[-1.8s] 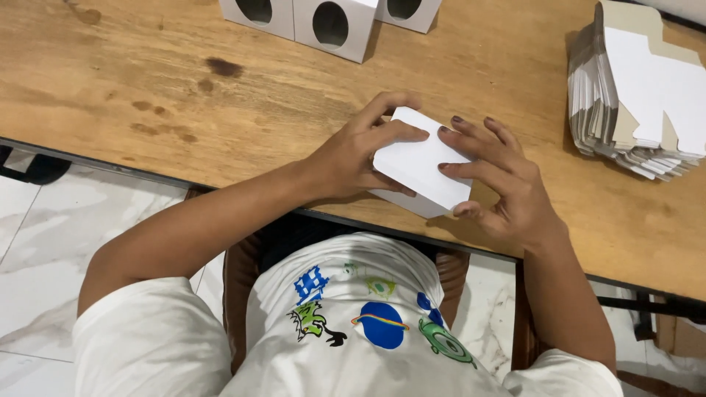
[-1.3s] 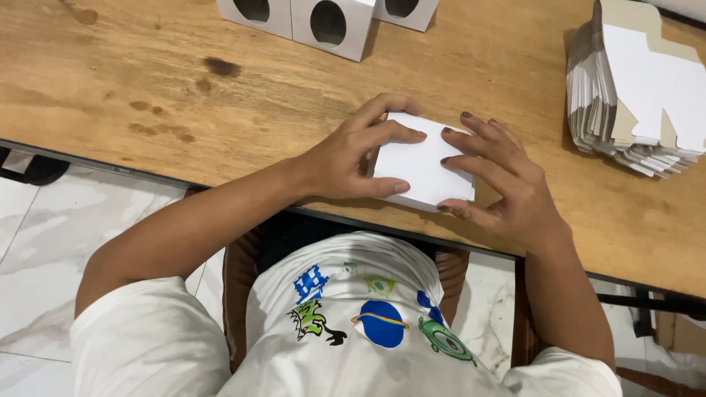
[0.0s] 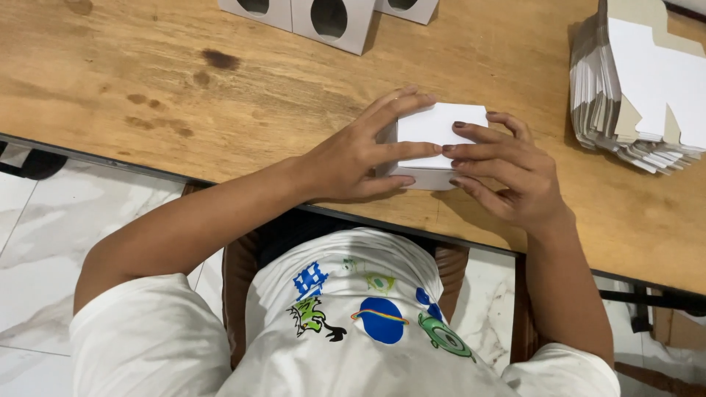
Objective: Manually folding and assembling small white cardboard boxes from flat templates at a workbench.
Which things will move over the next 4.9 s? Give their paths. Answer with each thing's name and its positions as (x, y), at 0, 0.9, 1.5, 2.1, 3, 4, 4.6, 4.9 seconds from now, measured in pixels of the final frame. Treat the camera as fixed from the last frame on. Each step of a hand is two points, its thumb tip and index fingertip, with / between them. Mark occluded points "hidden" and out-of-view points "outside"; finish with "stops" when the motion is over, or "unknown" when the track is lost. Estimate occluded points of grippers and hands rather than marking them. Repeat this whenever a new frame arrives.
white cardboard box with oval window: (437, 144) (419, 134) (423, 132) (434, 128) (453, 77) (466, 68) (491, 74) (494, 86)
left hand: (417, 180)/(438, 152) (415, 176)/(424, 148) (418, 167)/(429, 148) (399, 110)/(400, 80) (372, 128)/(387, 69) (382, 86)/(382, 94) (413, 150)/(433, 124) (420, 140)/(427, 112)
right hand: (453, 176)/(455, 171) (426, 169)/(429, 151) (448, 145)/(450, 148) (444, 180)/(438, 159) (469, 132)/(457, 113) (459, 135)/(466, 104) (442, 160)/(493, 75) (467, 132)/(469, 97)

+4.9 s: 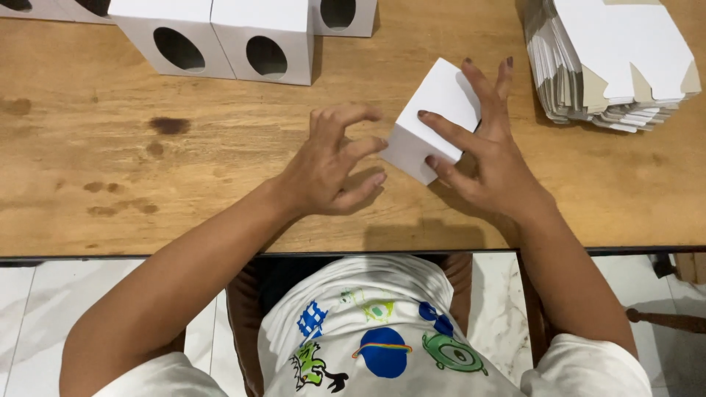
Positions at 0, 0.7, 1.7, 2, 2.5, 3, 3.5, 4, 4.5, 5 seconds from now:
white cardboard box with oval window: (434, 121) (413, 95) (452, 26) (437, 17) (347, 21) stops
white cardboard box template: (623, 40) (623, 40) (623, 40) (623, 40) (623, 40) (671, 42) outside outside (480, 165) (479, 158)
left hand: (382, 172)/(381, 144) (373, 135)/(382, 90) (427, 93)/(420, 55) (424, 100)/(421, 80) (504, 174)/(502, 157) (554, 122)/(567, 92) (546, 118)/(545, 97) (482, 23)/(467, 51) (449, 95)/(454, 103) (432, 92)/(443, 72)
right hand: (430, 149)/(422, 117) (431, 143)/(450, 123) (493, 40)/(487, 25) (478, 53)/(496, 4) (591, 49)/(612, 30) (597, 44)/(603, 54) outside/(693, 17) (563, 54)/outside (456, 169)/(443, 92) (460, 161)/(457, 80)

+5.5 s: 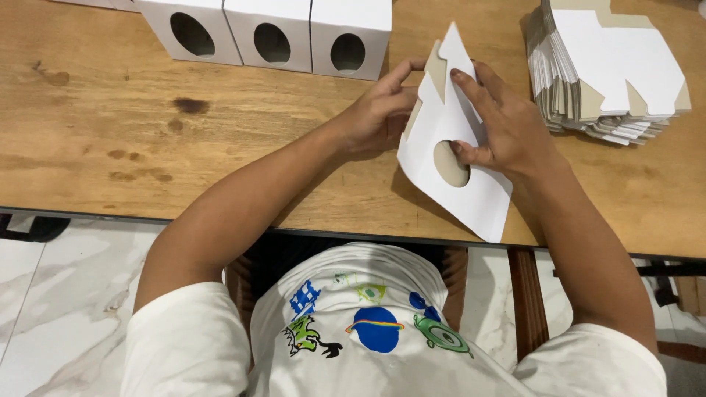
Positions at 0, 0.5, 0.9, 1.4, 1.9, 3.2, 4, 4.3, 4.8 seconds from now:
white cardboard box template: (455, 141) (456, 149) (462, 128) (457, 105) (464, 111) (450, 110) (458, 95) (471, 94) (474, 92)
left hand: (420, 101)/(438, 72) (433, 113)/(434, 68) (431, 103)/(424, 57) (421, 118)/(430, 95) (419, 143)/(420, 135) (451, 136)/(466, 131) (445, 120)/(458, 113) (444, 113)/(452, 107) (448, 115)/(450, 118)
right hand: (449, 142)/(457, 74) (457, 139)/(438, 92) (475, 120)/(445, 89) (523, 90)/(507, 55) (479, 107)/(458, 80) (450, 138)/(458, 94) (455, 95)/(446, 103) (458, 86)/(446, 98) (469, 115)/(502, 50)

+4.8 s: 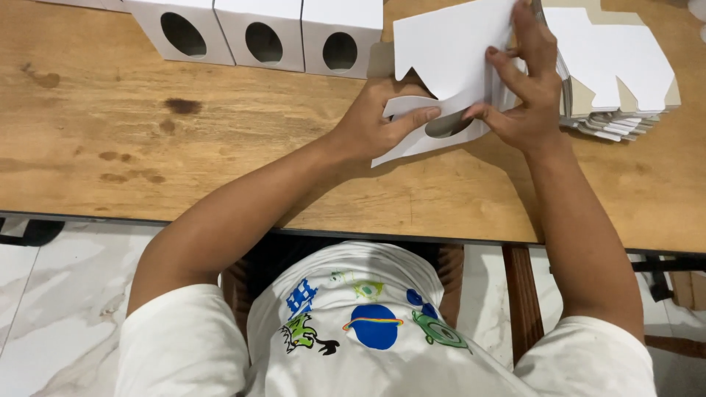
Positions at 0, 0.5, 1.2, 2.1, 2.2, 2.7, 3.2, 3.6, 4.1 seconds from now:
white cardboard box template: (450, 83) (470, 73) (461, 76) (431, 98) (425, 100) (423, 102) (426, 105) (433, 104) (448, 100)
left hand: (439, 112)/(442, 116) (433, 117)/(427, 74) (409, 92)/(416, 67) (402, 131)/(421, 102) (403, 127)/(422, 95) (408, 120)/(414, 93) (415, 117)/(426, 97) (421, 120)/(432, 102) (422, 137)/(438, 108)
right hand: (460, 113)/(491, 48) (465, 102)/(502, 43) (463, 107)/(516, 37) (457, 116)/(458, 83) (459, 107)/(458, 85) (456, 100)/(461, 96) (461, 95)/(458, 101) (444, 98)/(446, 100) (442, 99)/(443, 105)

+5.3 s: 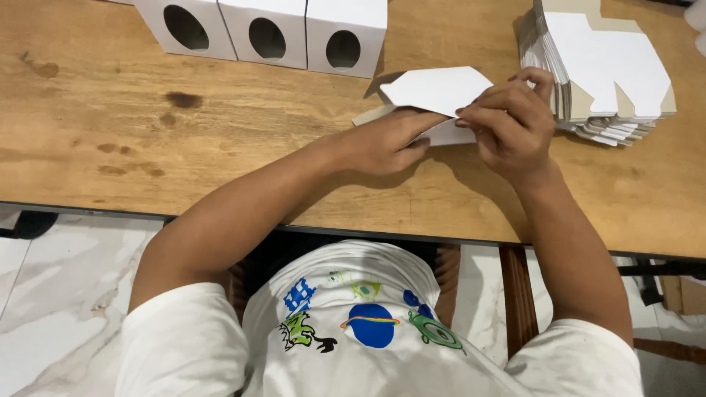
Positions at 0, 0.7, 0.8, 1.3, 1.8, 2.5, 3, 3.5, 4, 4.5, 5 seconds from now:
white cardboard box template: (443, 105) (459, 97) (461, 91) (458, 90) (452, 90) (448, 84) (447, 82) (450, 89) (452, 82) (464, 77) (449, 102)
left hand: (433, 145)/(461, 132) (433, 146)/(455, 118) (433, 148)/(434, 142) (432, 161)/(455, 118) (431, 115)/(453, 106) (423, 107)/(445, 95) (422, 109)/(443, 96) (429, 108)/(436, 107) (429, 122)/(450, 110) (431, 89)/(448, 75) (455, 151)/(454, 145)
right hand: (470, 104)/(463, 112) (476, 103)/(487, 77) (472, 109)/(483, 86) (466, 97)/(465, 104) (475, 91)/(471, 94) (466, 91)/(474, 80) (461, 89)/(460, 85) (454, 110)/(461, 86) (466, 94)/(468, 97) (510, 69)/(504, 66) (467, 187)/(489, 55)

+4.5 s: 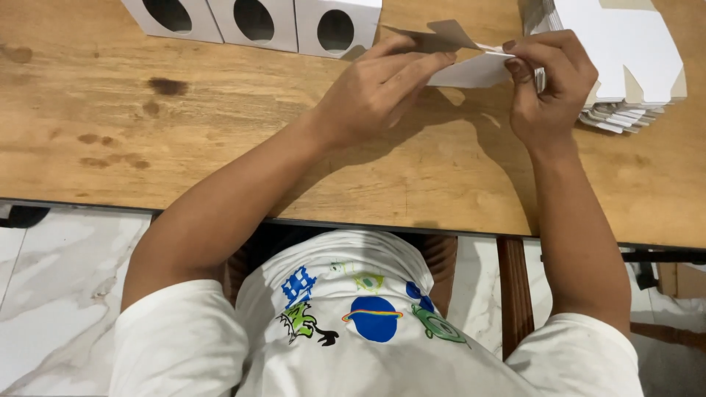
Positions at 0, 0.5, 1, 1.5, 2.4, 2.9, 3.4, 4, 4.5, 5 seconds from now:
white cardboard box template: (463, 61) (446, 90) (452, 99) (477, 98) (468, 69) (460, 62) (479, 8) (445, 94) (449, 133) (453, 155)
left hand: (428, 75)/(446, 59) (452, 143)/(451, 137) (450, 165)/(437, 152) (460, 165)/(438, 167) (438, 141)/(436, 36) (395, 74)/(425, 20) (487, 69)/outside (434, 146)/(423, 79) (432, 195)/(440, 99) (435, 224)/(432, 148)
right hand: (513, 52)/(507, 49) (465, 180)/(491, 37) (481, 200)/(494, 54) (526, 132)/(521, 46) (435, 151)/(509, 56) (418, 155)/(450, 41) (432, 60)/outside (423, 155)/(481, 68) (410, 183)/(491, 96) (464, 239)/(520, 142)

